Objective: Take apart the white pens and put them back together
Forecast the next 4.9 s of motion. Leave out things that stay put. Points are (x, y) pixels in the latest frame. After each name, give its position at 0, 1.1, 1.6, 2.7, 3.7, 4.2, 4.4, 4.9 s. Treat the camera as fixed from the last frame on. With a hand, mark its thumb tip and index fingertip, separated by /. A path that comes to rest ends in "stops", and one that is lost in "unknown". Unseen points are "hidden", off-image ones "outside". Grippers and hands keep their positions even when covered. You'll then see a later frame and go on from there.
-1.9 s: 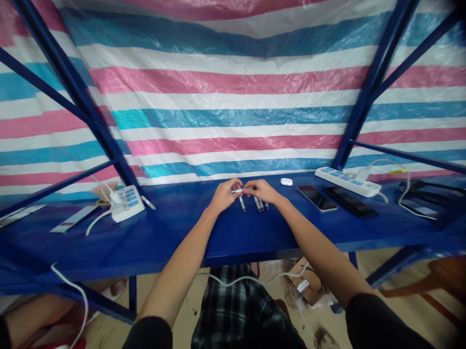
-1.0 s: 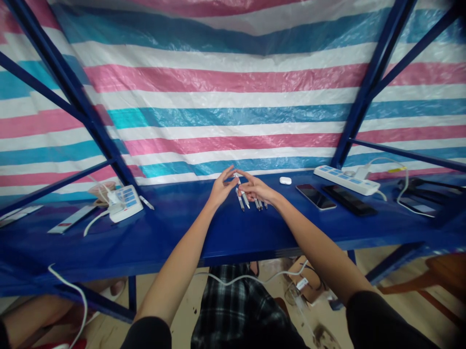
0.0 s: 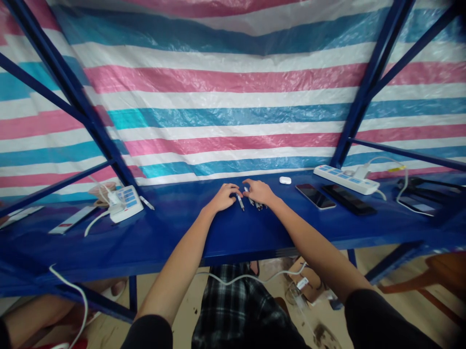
white pen with grey grip: (240, 200) (240, 187) (240, 187) (239, 187) (238, 188) (233, 187) (229, 187) (228, 187)
left hand: (232, 198)/(242, 197) (242, 188)/(243, 188) (241, 187)/(242, 187) (241, 189)/(241, 187) (239, 188)/(242, 187) (236, 189)/(239, 188) stops
right hand: (244, 193)/(243, 184) (242, 184)/(244, 193) (241, 186)/(242, 188) (242, 186)/(242, 183) (241, 187)/(243, 187) (244, 188)/(244, 185) (247, 186)/(245, 183) (249, 185)/(247, 182)

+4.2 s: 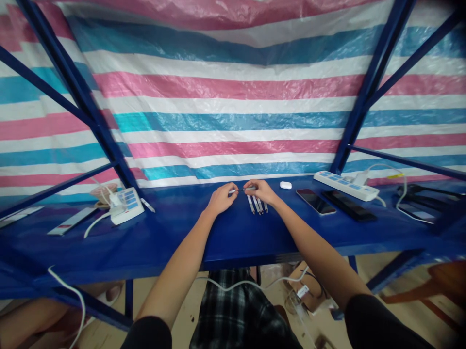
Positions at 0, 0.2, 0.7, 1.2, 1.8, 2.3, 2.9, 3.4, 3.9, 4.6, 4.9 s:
right hand: (245, 192)/(244, 189) (248, 191)/(246, 187) (250, 190)/(248, 187) (251, 189)/(249, 185) (251, 188)/(248, 184) (251, 185)/(248, 182) (256, 179)/(252, 178) (246, 188)/(246, 189) (247, 188)/(247, 189) (253, 184)/(254, 184) (253, 183)/(255, 184)

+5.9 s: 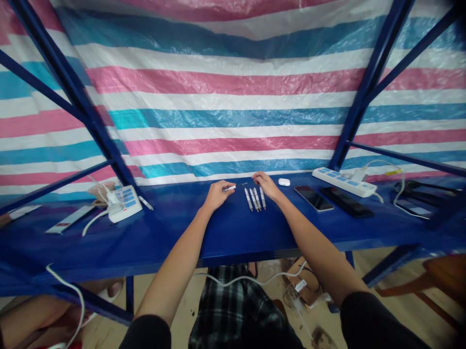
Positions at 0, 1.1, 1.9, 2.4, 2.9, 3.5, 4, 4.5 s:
white pen with grey grip: (230, 188) (238, 189) (239, 189) (238, 190) (238, 190) (239, 191) (236, 189) (241, 191)
left hand: (234, 190)/(236, 186) (239, 193)/(241, 188) (239, 192)/(239, 188) (239, 192)/(239, 189) (240, 192)/(239, 189) (240, 193)/(238, 191) (234, 181)/(228, 169) (240, 186)/(238, 173)
right hand: (254, 178)/(250, 180) (244, 191)/(241, 186) (241, 190)/(241, 190) (240, 190)/(242, 192) (240, 189)/(243, 194) (241, 192)/(242, 195) (237, 191)/(235, 194) (238, 192)/(236, 172)

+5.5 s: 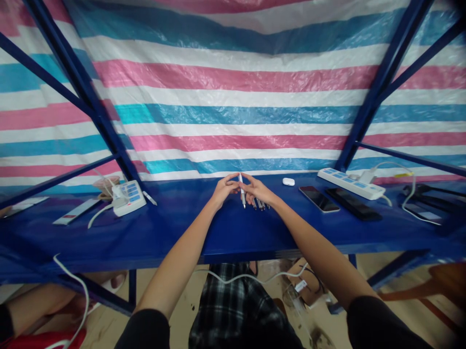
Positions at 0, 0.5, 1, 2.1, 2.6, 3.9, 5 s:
white pen with grey grip: (254, 204) (254, 204) (252, 198) (245, 196) stops
white pen with grey grip: (242, 191) (243, 199) (249, 201) (241, 197) stops
white pen with grey grip: (259, 205) (259, 205) (257, 198) (248, 197) stops
white pen with grey grip: (263, 205) (263, 205) (261, 198) (252, 197) stops
white pen with grey grip: (268, 206) (268, 206) (264, 198) (254, 197) (254, 197) (258, 196) (249, 185)
left hand: (241, 185)/(240, 175) (243, 192)/(243, 189) (249, 196)/(251, 195) (242, 195)/(242, 195) (243, 195)/(243, 195) (234, 179)/(235, 194) (245, 187)/(246, 185)
right hand: (239, 185)/(239, 174) (251, 180)/(249, 179) (255, 192)/(261, 187) (248, 193)/(251, 186) (250, 194)/(251, 186) (256, 194)/(261, 196) (248, 180)/(254, 189)

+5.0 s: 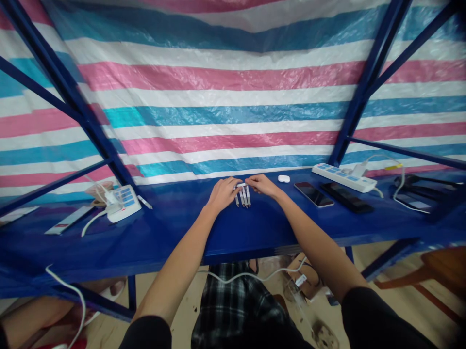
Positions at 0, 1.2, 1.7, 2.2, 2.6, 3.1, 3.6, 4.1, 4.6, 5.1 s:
white pen with grey grip: (244, 184) (243, 184) (243, 185) (241, 185) (237, 186) (229, 185) stops
left hand: (242, 187)/(242, 184) (240, 186)/(241, 185) (239, 187)/(241, 186) (239, 187)/(242, 185) (238, 187)/(240, 186) (233, 185)/(235, 186) stops
right hand: (244, 180)/(251, 188) (242, 184)/(244, 180) (242, 187)/(243, 182) (242, 184)/(243, 184) (245, 187)/(243, 182) (249, 184)/(247, 178) (251, 181)/(251, 176) (246, 177)/(247, 180) (242, 181)/(244, 183) (248, 177)/(249, 179)

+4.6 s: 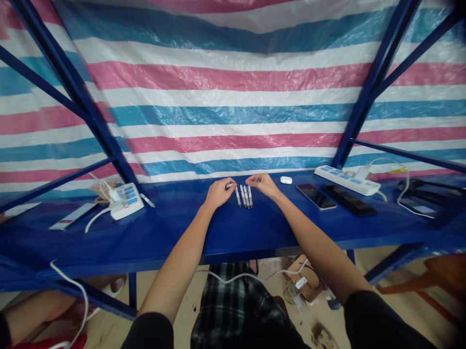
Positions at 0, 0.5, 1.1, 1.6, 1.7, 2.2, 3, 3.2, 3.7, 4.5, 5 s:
white pen with grey grip: (229, 185) (230, 183) (230, 183) (230, 183) (231, 184) (234, 186) (232, 184) (233, 185) (241, 187) stops
right hand: (244, 181)/(246, 183) (250, 178)/(251, 179) (252, 176)/(253, 176) (252, 176)/(253, 176) (250, 178)/(251, 178) (244, 182)/(246, 184) (249, 183)/(250, 181) (249, 184)/(249, 181) (243, 189)/(243, 185) stops

